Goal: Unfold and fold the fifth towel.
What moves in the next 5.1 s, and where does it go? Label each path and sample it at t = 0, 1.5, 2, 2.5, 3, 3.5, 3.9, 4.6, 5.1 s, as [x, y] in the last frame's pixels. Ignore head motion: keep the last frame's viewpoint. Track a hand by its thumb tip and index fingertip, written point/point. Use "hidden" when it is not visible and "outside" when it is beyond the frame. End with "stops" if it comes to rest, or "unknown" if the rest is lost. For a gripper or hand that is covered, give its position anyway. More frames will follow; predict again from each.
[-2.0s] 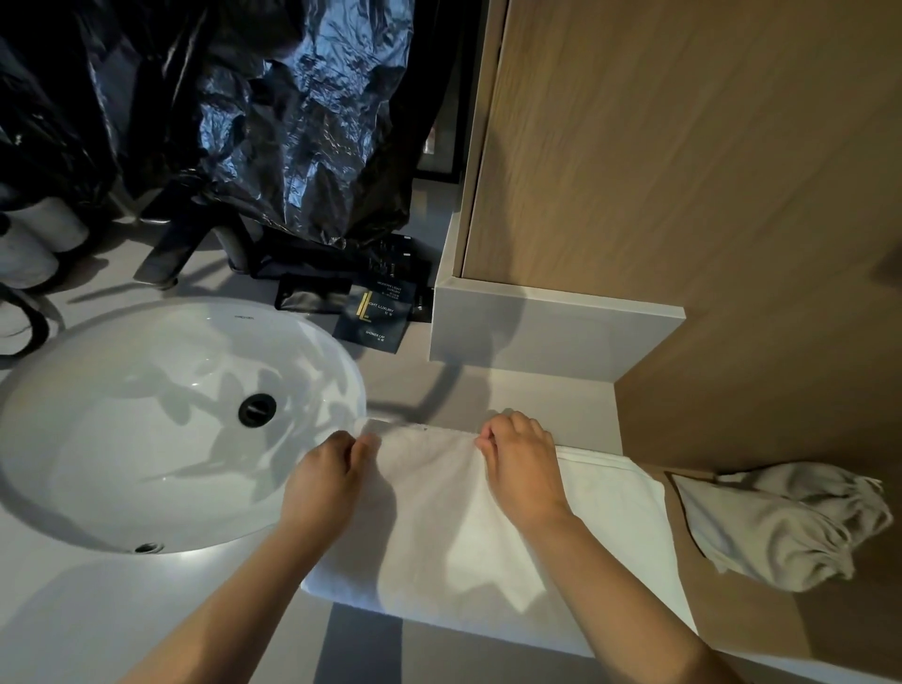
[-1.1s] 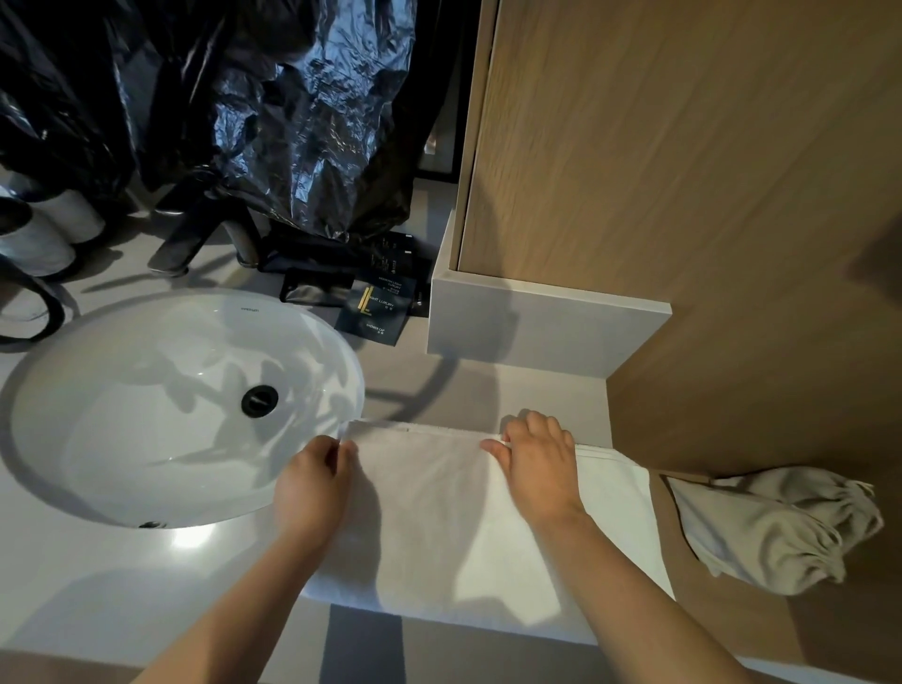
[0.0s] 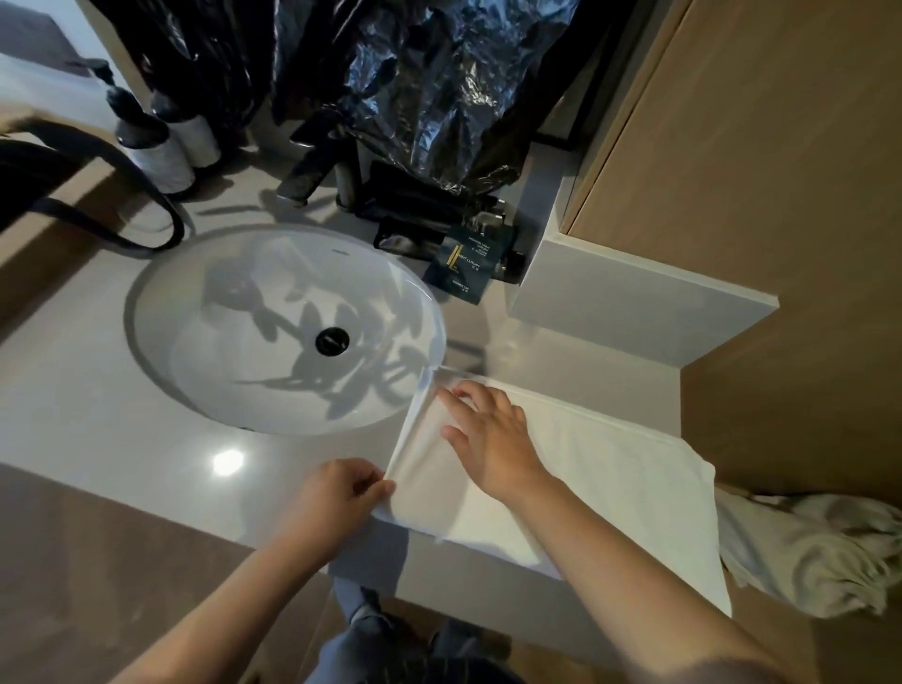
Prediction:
folded white towel: [567, 479] [554, 495] [600, 375] [566, 471] [547, 495] [547, 475] [552, 488] [537, 492] [535, 488]
left hand: [392, 478]/[387, 496] [529, 400]/[525, 368] [573, 321]/[546, 313] [495, 526]/[474, 516] [516, 495]/[518, 473] [500, 538]/[487, 416] [539, 494]/[510, 388] [597, 447]/[584, 394] [600, 421]/[571, 390]
right hand: [445, 420]/[440, 386] [609, 441]/[619, 433] [693, 362]/[706, 355] [608, 563]/[613, 543] [592, 609]/[598, 582] [561, 495]/[602, 452] [636, 491]/[668, 466] [600, 568]/[619, 575] [610, 515]/[624, 541]

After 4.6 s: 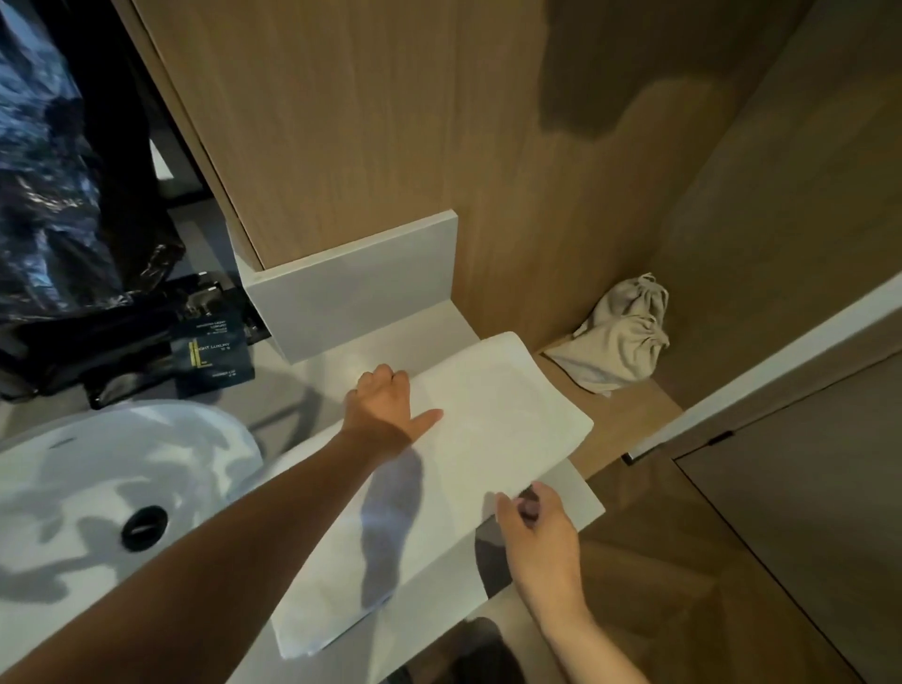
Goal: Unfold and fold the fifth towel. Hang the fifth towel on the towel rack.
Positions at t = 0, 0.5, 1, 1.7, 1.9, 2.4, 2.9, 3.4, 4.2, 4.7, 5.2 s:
folded white towel: [423, 479] [420, 477] [420, 479] [437, 465] [480, 372] hidden hidden hidden hidden hidden hidden
left hand: [437, 405]/[400, 374] [424, 384]/[390, 379] [417, 380]/[388, 379] [428, 352]/[436, 316] [427, 291]/[430, 226] unknown
right hand: [498, 489]/[517, 479] [478, 446]/[501, 453] [488, 443]/[509, 456] [558, 372]/[568, 413] [614, 291]/[606, 315] unknown

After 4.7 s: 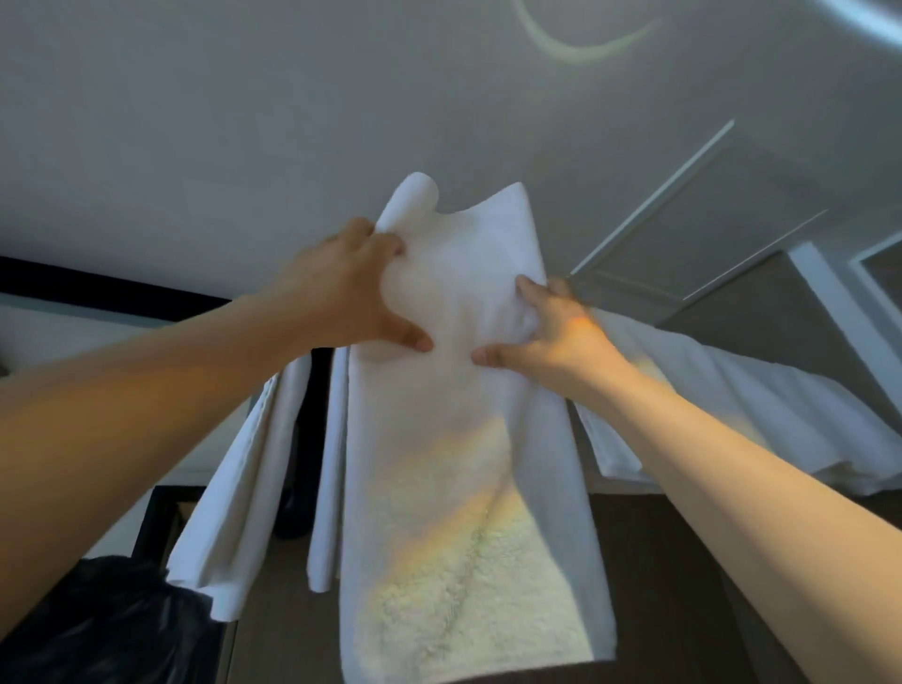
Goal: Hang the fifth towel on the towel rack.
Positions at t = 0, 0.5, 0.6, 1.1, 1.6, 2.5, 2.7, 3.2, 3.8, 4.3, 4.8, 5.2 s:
folded white towel: [465, 444] [455, 458] [452, 457] [459, 457] [459, 456] [468, 430] [466, 379] [462, 366] [474, 380] [471, 358] [454, 355] [456, 362]
left hand: [433, 345]/[404, 249] [431, 337]/[374, 293] [429, 334]/[370, 298] [388, 343]/[357, 356] [398, 337]/[383, 363] [368, 295]/[326, 347] [368, 253]/[334, 290] [359, 243]/[347, 281] [394, 291]/[347, 343] [378, 262]/[354, 301] [397, 259]/[344, 300] [388, 338]/[366, 377]
right hand: [471, 353]/[515, 280] [468, 351]/[501, 295] [466, 351]/[499, 304] [464, 348]/[496, 308] [464, 347]/[497, 295] [536, 340]/[551, 376] [528, 290]/[564, 323] [518, 290]/[508, 287] [526, 300]/[545, 284] [559, 324]/[565, 361] [536, 309]/[561, 329] [539, 358]/[529, 384]

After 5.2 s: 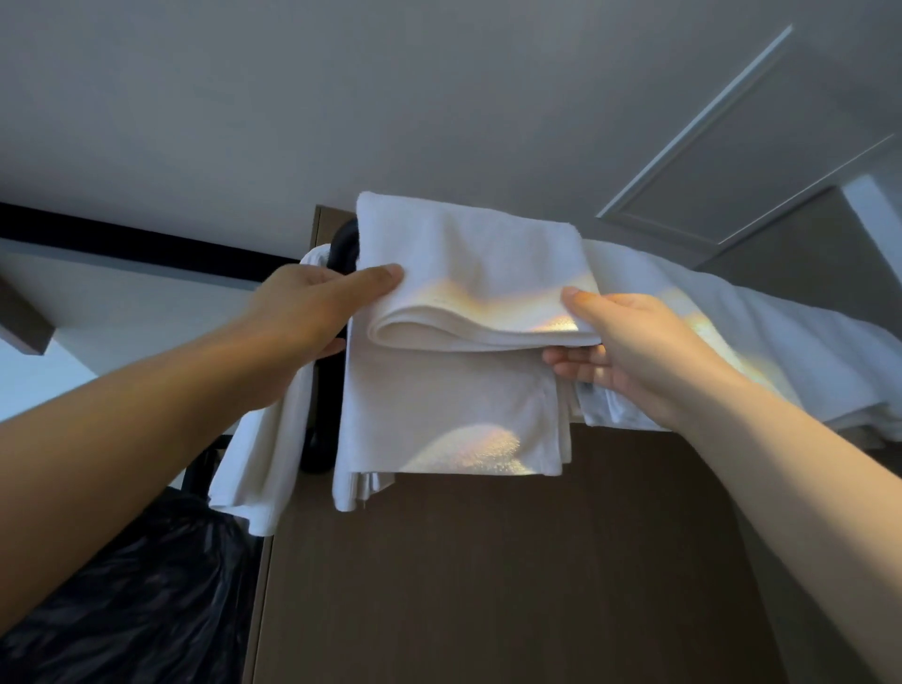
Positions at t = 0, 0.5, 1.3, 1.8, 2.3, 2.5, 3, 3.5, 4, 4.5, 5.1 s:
folded white towel: [472, 296] [470, 306] [467, 317] [470, 320] [463, 315] [463, 311] [463, 320] [458, 319] [451, 320] stops
left hand: [401, 269]/[381, 313] [382, 332]/[380, 321] [392, 369]/[418, 361] [387, 407]/[394, 407] [371, 373]/[384, 405] [373, 367]/[389, 390] [388, 366]/[389, 404] [374, 380]/[387, 405] [362, 389]/[375, 406] stops
right hand: [559, 291]/[548, 320] [549, 348]/[538, 373] [530, 372]/[517, 375] [544, 389]/[529, 381] [548, 369]/[527, 368] [546, 366]/[531, 367] [554, 363]/[532, 385] [591, 354]/[543, 366] [550, 396]/[536, 395] [581, 362]/[553, 366] [542, 372]/[601, 408]

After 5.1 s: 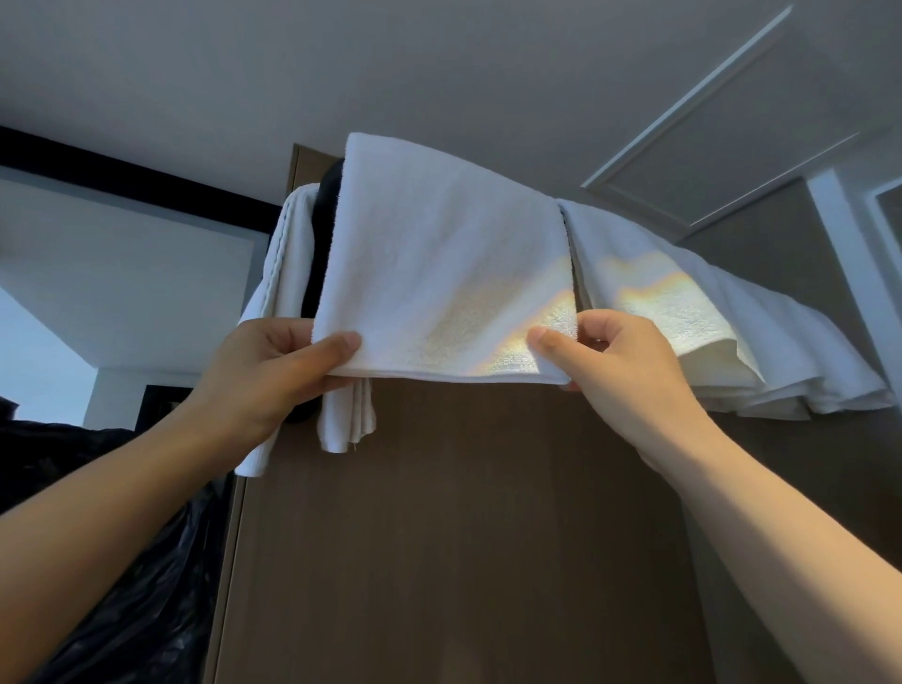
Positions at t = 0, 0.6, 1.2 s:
left hand: [354, 335]/[364, 356] [364, 342]/[357, 363] [373, 338]/[349, 329]
right hand: [532, 327]/[585, 364] [516, 338]/[507, 361] [531, 342]/[566, 332]

